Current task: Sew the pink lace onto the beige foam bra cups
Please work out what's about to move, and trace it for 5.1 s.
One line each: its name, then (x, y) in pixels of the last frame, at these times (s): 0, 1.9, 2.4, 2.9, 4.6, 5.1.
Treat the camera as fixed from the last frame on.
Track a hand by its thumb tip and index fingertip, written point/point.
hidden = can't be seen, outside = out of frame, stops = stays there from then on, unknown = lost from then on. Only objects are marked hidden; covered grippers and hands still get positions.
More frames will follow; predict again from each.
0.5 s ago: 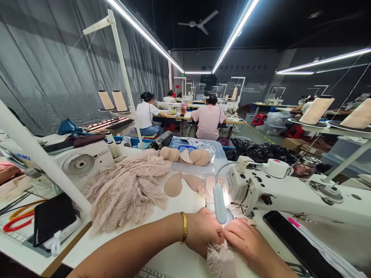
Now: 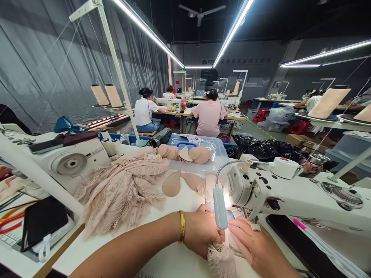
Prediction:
beige foam bra cup with pink lace: (224, 252) (225, 239) (228, 235) (231, 230) (231, 233) (231, 234)
right hand: (237, 234)/(227, 228) (243, 248)/(231, 250) (248, 241)/(233, 237) (245, 227)/(235, 220) (244, 233)/(229, 216) (242, 231)/(229, 216)

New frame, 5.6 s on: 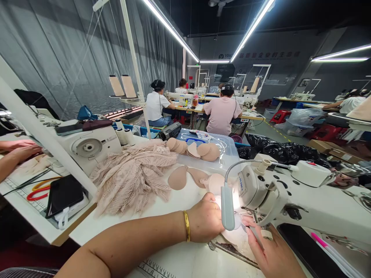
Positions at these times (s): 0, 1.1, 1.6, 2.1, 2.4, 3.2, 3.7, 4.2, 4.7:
beige foam bra cup with pink lace: (237, 230) (242, 219) (239, 214) (232, 208) (229, 204) outside stops
beige foam bra cup with pink lace: (215, 183) (215, 183) (215, 183) (215, 183) (215, 176) (194, 208) (192, 209) (183, 211) hidden
left hand: (215, 222)/(214, 228) (220, 246)/(217, 248) (221, 227)/(218, 228) (217, 196)/(219, 198) (210, 178)/(213, 175) (214, 235)/(213, 234) (227, 225)/(222, 228) (215, 234)/(217, 232) outside/(183, 256)
right hand: (249, 234)/(239, 222) (249, 247)/(238, 249) (243, 238)/(230, 228) (240, 234)/(232, 223) (240, 234)/(231, 226) (239, 237)/(229, 235) (239, 236)/(227, 221) (238, 241)/(227, 233) (203, 253)/(197, 231)

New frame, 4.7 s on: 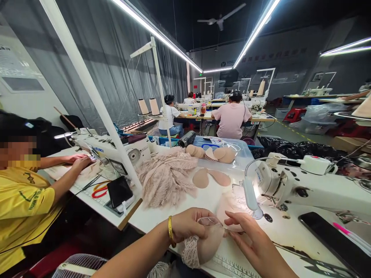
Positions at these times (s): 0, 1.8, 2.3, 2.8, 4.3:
beige foam bra cup with pink lace: (204, 242) (195, 258) (185, 254) (180, 246) (211, 266)
dark metal thread snips: hidden (225, 248) (230, 241) (238, 240) (246, 255)
left hand: (208, 242)/(220, 229) (201, 255)/(209, 250) (194, 248)/(197, 245) (187, 241)/(200, 246) (216, 237)/(220, 218)
right hand: (234, 230)/(227, 214) (225, 248)/(224, 253) (222, 241)/(222, 242) (225, 228)/(219, 226) (225, 246)/(225, 248)

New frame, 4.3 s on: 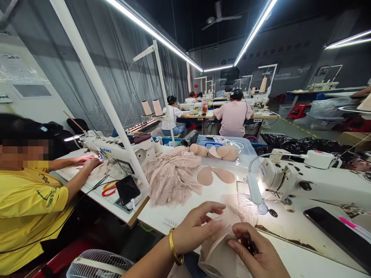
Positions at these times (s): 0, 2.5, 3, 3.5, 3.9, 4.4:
beige foam bra cup with pink lace: (219, 249) (235, 268) (234, 269) (233, 271) (241, 271) (238, 262)
dark metal thread snips: (250, 246) hidden hidden (244, 249) (262, 260) (257, 252)
left hand: (222, 228)/(225, 211) (233, 245)/(235, 245) (235, 249)/(235, 248) (237, 252)/(237, 252) (240, 249)/(237, 249) (236, 243)/(238, 245)

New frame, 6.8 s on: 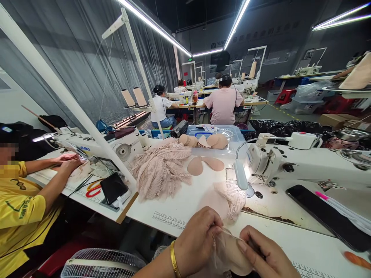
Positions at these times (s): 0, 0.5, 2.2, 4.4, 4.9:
beige foam bra cup with pink lace: (230, 253) (225, 245) (242, 253) (238, 252) (224, 237)
dark metal thread snips: (257, 249) hidden (300, 242) stops
left hand: (217, 225)/(219, 231) (222, 232)/(228, 217) (250, 276)/(248, 232) (253, 273)/(252, 259) (233, 238)/(237, 227)

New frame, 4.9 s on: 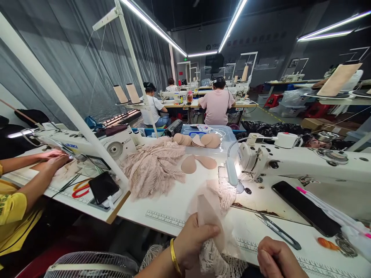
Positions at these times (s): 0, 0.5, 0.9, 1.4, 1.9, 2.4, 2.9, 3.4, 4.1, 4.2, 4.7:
beige foam bra cup with pink lace: (216, 232) (223, 235) (228, 245) (226, 247) (229, 245) (231, 248) (217, 233) (229, 254) (228, 249) (227, 247) (228, 250)
left hand: (223, 231)/(227, 221) (232, 244)/(235, 239) (237, 244)/(228, 248) (230, 233)/(221, 229) (228, 251)/(234, 254) (230, 252)/(237, 255) (215, 226)/(224, 229) (240, 261)/(244, 254) (236, 254)/(240, 242) (240, 254)/(242, 243) (239, 256)/(240, 248)

